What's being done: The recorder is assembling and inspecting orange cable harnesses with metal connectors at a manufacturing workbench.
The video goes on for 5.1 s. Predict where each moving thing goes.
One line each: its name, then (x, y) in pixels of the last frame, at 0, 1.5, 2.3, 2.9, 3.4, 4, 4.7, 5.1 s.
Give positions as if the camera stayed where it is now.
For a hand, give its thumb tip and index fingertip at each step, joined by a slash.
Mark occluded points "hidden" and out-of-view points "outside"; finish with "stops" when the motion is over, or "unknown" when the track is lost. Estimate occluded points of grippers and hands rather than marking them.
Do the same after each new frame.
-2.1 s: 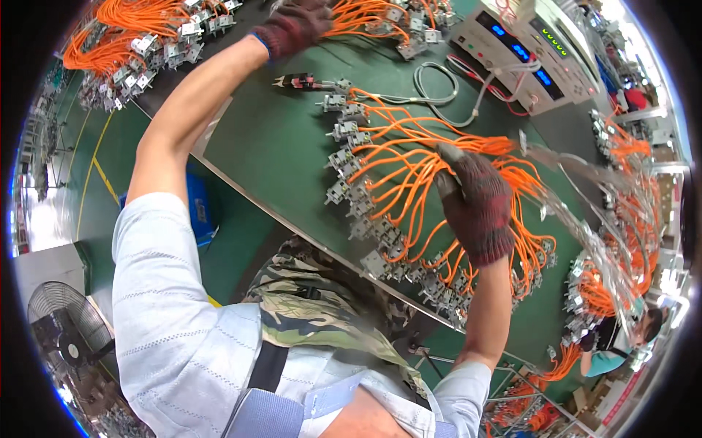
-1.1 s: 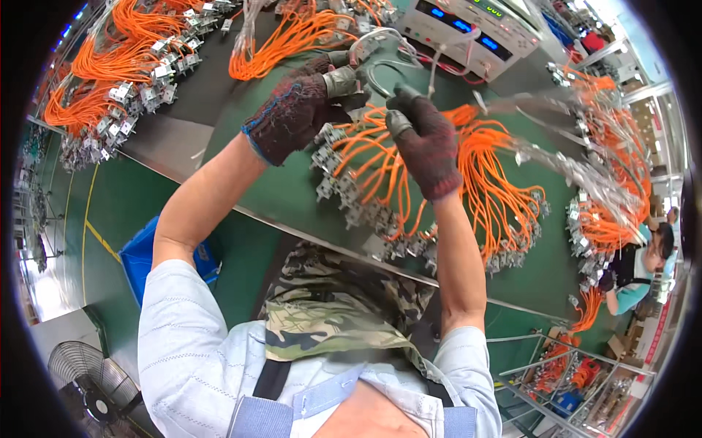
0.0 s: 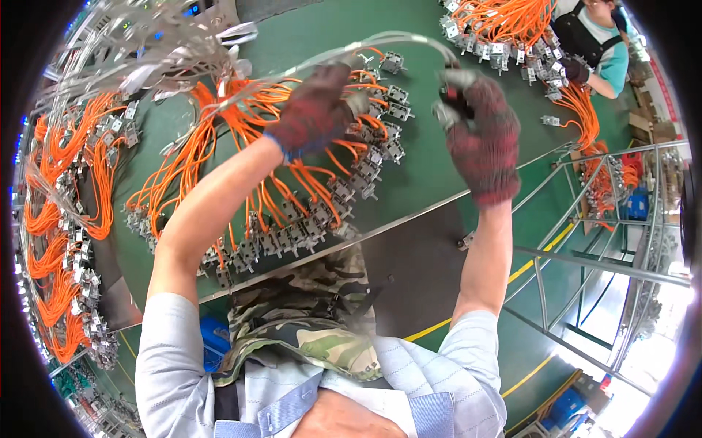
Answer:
red and black test clips with gray leads: (454, 99) (362, 41) (355, 48) (374, 48) (371, 48) (407, 56) (418, 83) (417, 91)
left hand: (365, 103)/(356, 64) (355, 79)/(353, 62) (361, 77)/(356, 69) (353, 72)/(354, 63) stops
right hand: (443, 107)/(444, 82) (358, 32)/(356, 25) (347, 44)/(342, 32) (373, 55)/(372, 40) (369, 61)/(364, 39) (413, 49)/(415, 43) (423, 75)/(425, 72) (420, 86)/(430, 74)

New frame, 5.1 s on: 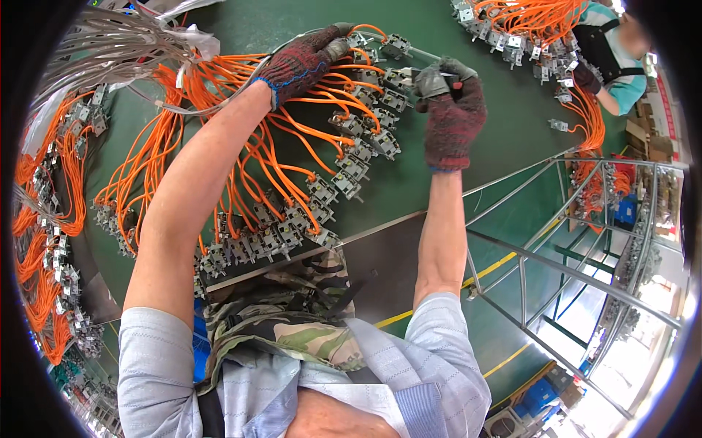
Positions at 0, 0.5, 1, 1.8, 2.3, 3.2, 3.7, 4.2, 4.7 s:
red and black test clips with gray leads: (422, 80) (414, 86) (413, 84) (424, 87) (407, 84) (412, 91) (419, 97) (437, 126) (412, 132)
left hand: (344, 46)/(347, 30) (348, 46)/(350, 30) (347, 46)/(350, 30) (347, 44)/(349, 29) (348, 43)/(349, 28) (355, 42)/(349, 29) (354, 41)/(348, 31) (355, 94)/(361, 66) (341, 95)/(340, 79)
right hand: (426, 72)/(439, 60) (409, 79)/(424, 74) (415, 80)/(426, 75) (424, 82)/(425, 76) (410, 82)/(416, 74) (414, 87)/(420, 79) (416, 93)/(419, 83) (448, 116)/(451, 109) (423, 123)/(425, 117)

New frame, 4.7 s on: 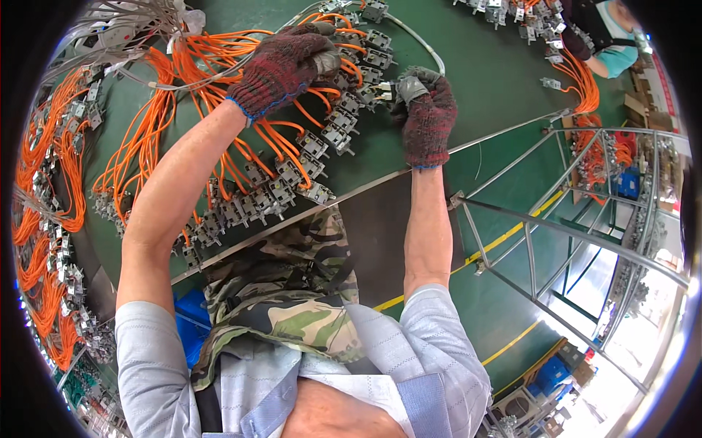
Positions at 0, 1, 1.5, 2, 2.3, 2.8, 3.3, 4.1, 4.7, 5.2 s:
red and black test clips with gray leads: (403, 90) (391, 74) (381, 74) (395, 87) (390, 88) (401, 87) (389, 92) (375, 95) (363, 113) (362, 134)
left hand: (330, 60)/(328, 46) (348, 51)/(340, 42) (347, 48)/(341, 44) (342, 47)/(338, 41) (339, 46)/(335, 40) (320, 76)/(323, 47) (299, 97)/(305, 71) (300, 94)/(307, 71) (304, 99)/(312, 74) (302, 93)/(311, 69)
right hand: (413, 80)/(414, 76) (378, 72)/(389, 62) (375, 76)/(382, 65) (399, 82)/(407, 75) (385, 87)/(395, 77) (395, 87)/(402, 78) (385, 86)/(392, 81) (366, 95)/(379, 85) (354, 108)/(367, 99) (354, 128)/(365, 118)

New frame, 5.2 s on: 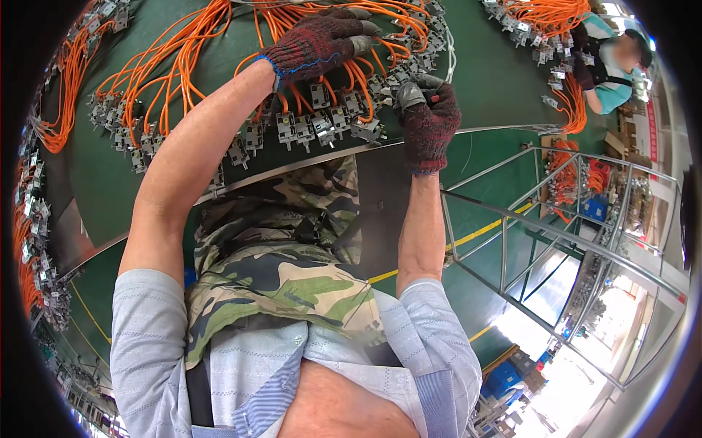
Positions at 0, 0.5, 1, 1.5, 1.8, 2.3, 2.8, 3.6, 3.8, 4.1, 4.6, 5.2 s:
red and black test clips with gray leads: (410, 93) (453, 67) outside (613, 88) (612, 117) (410, 137) (407, 132) (392, 118) (392, 117) (378, 112) (397, 110) (391, 111)
left hand: (370, 44)/(377, 29) (364, 47)/(375, 32) (361, 54)/(373, 35) (390, 11)/outside (381, 9)/outside (186, 87)/(181, 42) (139, 87)/(131, 59) (128, 76)/(125, 60) (129, 73)/(127, 55) (122, 73)/(124, 57) (131, 70)/(126, 58) (131, 72)/(126, 58)
right hand: (407, 86)/(414, 82) (466, 59)/(464, 53) outside (623, 99)/(641, 99) (630, 136)/(644, 135) (427, 139)/(434, 129) (425, 130)/(428, 124) (390, 114)/(403, 108) (381, 116)/(397, 107) (362, 120)/(374, 105) (389, 107)/(401, 101) (385, 106)/(397, 99)

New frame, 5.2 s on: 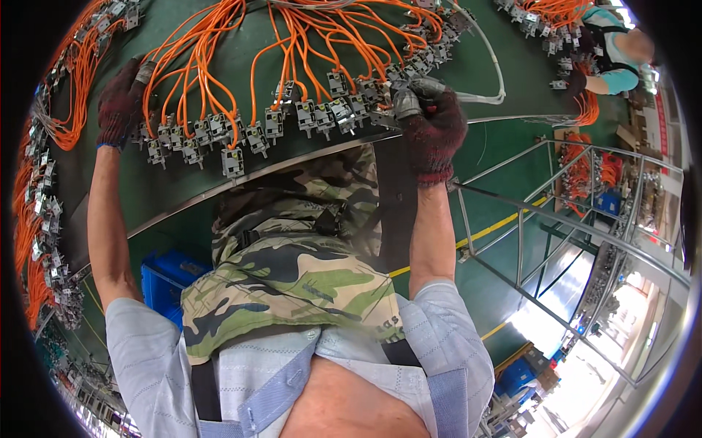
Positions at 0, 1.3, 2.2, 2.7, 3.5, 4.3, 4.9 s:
red and black test clips with gray leads: (409, 99) (378, 89) (435, 54) (440, 55) (430, 67) (428, 82) (426, 83)
left hand: (144, 68)/(138, 56) (131, 86)/(127, 73) (173, 97)/(156, 84) (148, 121)/(137, 104) (154, 116)/(139, 104) stops
right hand: (403, 94)/(415, 87) (366, 87)/(383, 75) (430, 50)/(433, 41) (430, 55)/(435, 50) (421, 67)/(427, 61) (423, 76)/(429, 70) (422, 77)/(430, 71)

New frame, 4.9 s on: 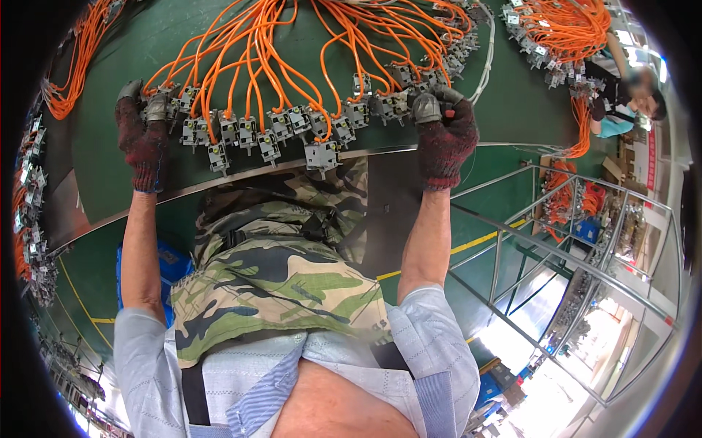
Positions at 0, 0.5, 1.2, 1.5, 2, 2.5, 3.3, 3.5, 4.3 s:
red and black test clips with gray leads: (430, 103) (427, 113) (408, 77) (413, 74) (413, 94) (394, 122) (375, 127) (365, 130) (382, 145)
right hand: (428, 97)/(435, 92) (428, 108)/(436, 105) (397, 69)/(417, 64) (399, 65)/(416, 61) (406, 85)/(419, 81) (397, 124)/(410, 112) (376, 136)/(388, 124) (363, 135)/(378, 119) (387, 144)/(401, 128)

